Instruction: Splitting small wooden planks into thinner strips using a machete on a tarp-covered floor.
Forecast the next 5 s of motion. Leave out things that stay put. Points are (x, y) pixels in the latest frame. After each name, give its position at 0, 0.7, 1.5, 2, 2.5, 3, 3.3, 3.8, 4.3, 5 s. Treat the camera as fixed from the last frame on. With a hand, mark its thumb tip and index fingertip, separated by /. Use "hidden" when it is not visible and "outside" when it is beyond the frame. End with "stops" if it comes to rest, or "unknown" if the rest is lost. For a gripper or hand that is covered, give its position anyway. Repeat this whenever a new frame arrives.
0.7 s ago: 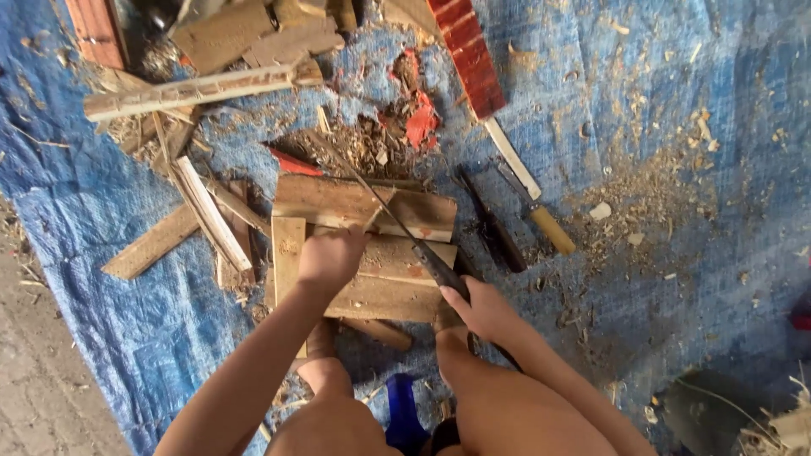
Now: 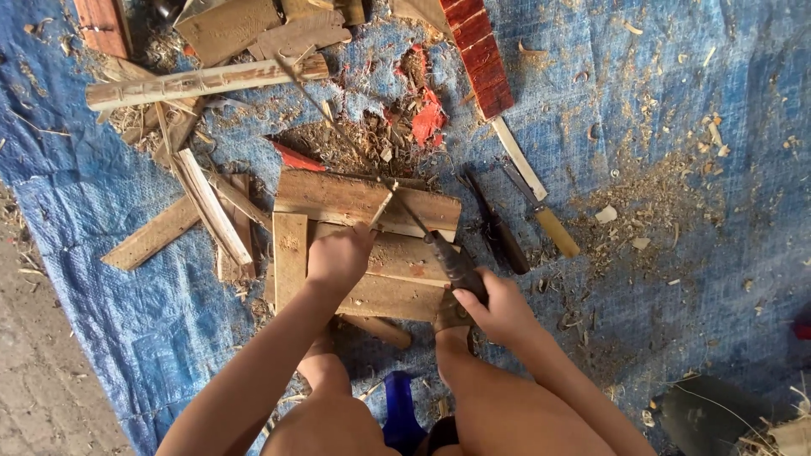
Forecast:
curved machete with dark handle: (422, 228) (420, 239) (416, 230) (413, 210) (416, 239) (417, 235) (421, 228) (419, 241) (420, 242) (444, 217)
small pale wooden piece: (379, 212) (373, 221) (371, 219) (372, 214) (374, 229) (373, 217) (373, 216) (373, 211) (367, 217) (360, 214)
right hand: (457, 289)/(464, 287) (458, 288)/(462, 312) (466, 267)/(459, 311) (458, 289)/(463, 291) (451, 292)/(459, 304) (454, 287)/(462, 295) (459, 289)/(468, 286) (454, 290)/(467, 305) (462, 278)/(458, 319) (466, 271)/(463, 294)

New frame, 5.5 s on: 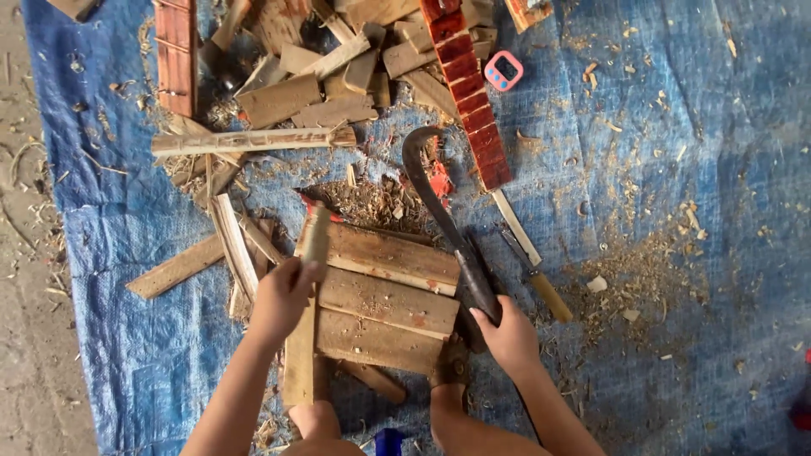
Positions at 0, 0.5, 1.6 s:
small pale wooden piece: (314, 243) (236, 246) (244, 265)
left hand: (316, 265)/(314, 282) (244, 258)/(257, 267) (252, 287)/(229, 282)

